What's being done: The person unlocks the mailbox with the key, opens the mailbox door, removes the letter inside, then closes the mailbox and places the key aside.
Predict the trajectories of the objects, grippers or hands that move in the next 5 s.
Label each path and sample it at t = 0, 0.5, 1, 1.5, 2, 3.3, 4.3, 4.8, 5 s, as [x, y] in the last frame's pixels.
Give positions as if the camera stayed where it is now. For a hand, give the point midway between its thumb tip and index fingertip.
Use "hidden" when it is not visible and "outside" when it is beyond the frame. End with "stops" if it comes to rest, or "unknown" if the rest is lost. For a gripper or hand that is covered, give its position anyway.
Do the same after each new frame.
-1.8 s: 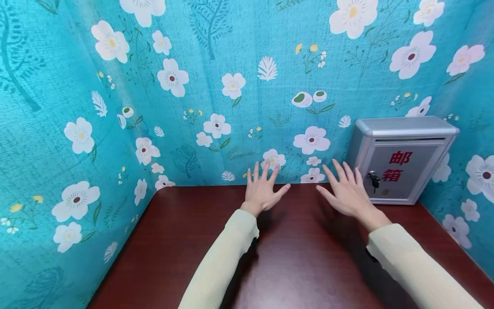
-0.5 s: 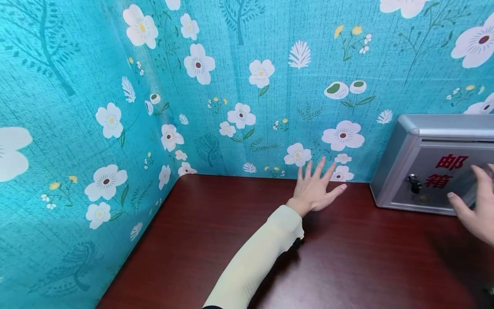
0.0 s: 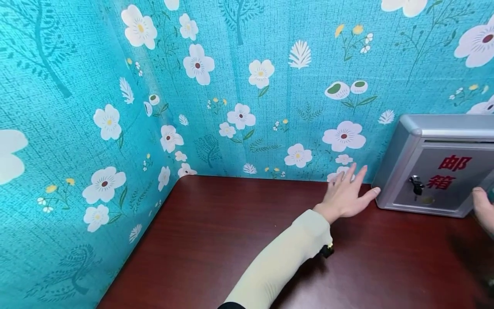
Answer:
silver metal mailbox: [443, 165] [443, 165] [446, 165] [450, 163] [449, 164] [447, 168] [438, 169] [433, 171] [432, 172]
left hand: [378, 177] [390, 169] [400, 165] [408, 163] [413, 163] [409, 163] [395, 159] [390, 160] [388, 160]

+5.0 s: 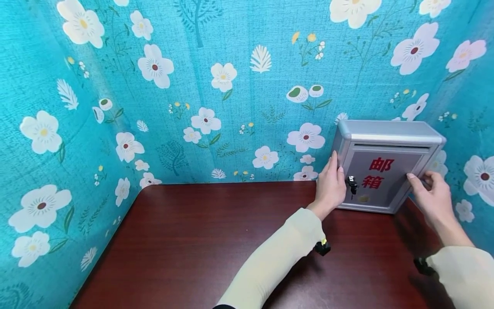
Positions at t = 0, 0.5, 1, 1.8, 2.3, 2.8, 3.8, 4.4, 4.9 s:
silver metal mailbox: [381, 167] [376, 167] [369, 166] [356, 164] [349, 164] [344, 163] [330, 165] [323, 166] [311, 165]
left hand: [344, 158] [339, 159] [332, 159] [323, 158] [316, 157] [310, 158] [296, 160] [289, 162] [278, 162]
right hand: [424, 173] [418, 174] [411, 172] [398, 170] [390, 169] [383, 170] [368, 171] [360, 171] [348, 170]

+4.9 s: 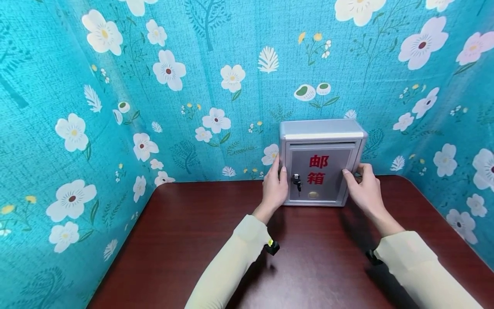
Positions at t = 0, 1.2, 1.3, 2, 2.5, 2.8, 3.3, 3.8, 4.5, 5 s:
silver metal mailbox: [319, 162] [301, 162] [300, 162] [292, 162] [289, 163] stops
bunch of black-headed keys: [297, 182] [297, 182] [297, 182] [297, 182] [297, 182] [297, 182] [297, 182] [297, 182] [297, 182] [267, 184]
left hand: [286, 159] [269, 160] [269, 160] [261, 161] [257, 161] stops
right hand: [356, 167] [336, 167] [335, 167] [327, 166] [323, 166] [321, 166] [320, 166] [321, 170] [294, 184] [276, 184]

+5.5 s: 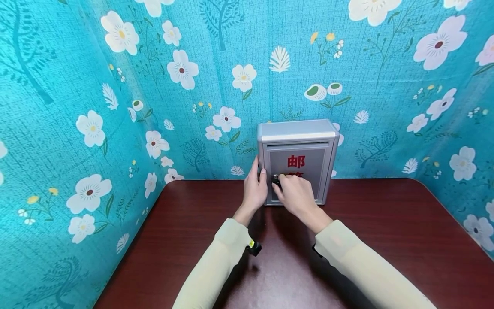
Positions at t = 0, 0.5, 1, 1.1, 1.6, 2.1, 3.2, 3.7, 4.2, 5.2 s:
bunch of black-headed keys: [276, 180] [275, 179] [275, 178] [275, 178] [275, 178] [276, 178] [277, 181] [278, 184] [281, 188] [291, 200]
right hand: [281, 186] [280, 185] [282, 188] [281, 187] [281, 187] [281, 187] [282, 191] [284, 194] [286, 198] [299, 211]

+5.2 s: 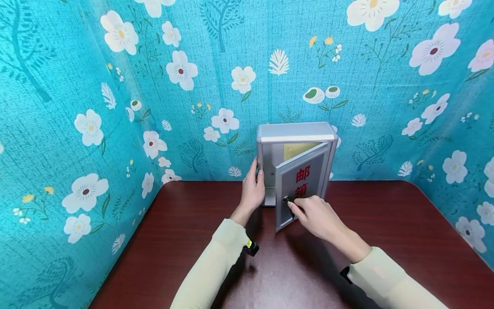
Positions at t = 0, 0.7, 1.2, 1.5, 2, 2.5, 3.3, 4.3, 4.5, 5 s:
bunch of black-headed keys: [289, 202] [302, 211] [312, 216] [319, 219] [324, 220] [334, 221] [348, 222] [355, 224] [355, 224] hidden
right hand: [297, 212] [310, 220] [316, 222] [321, 224] [328, 226] [335, 224] [345, 219] [351, 216] stops

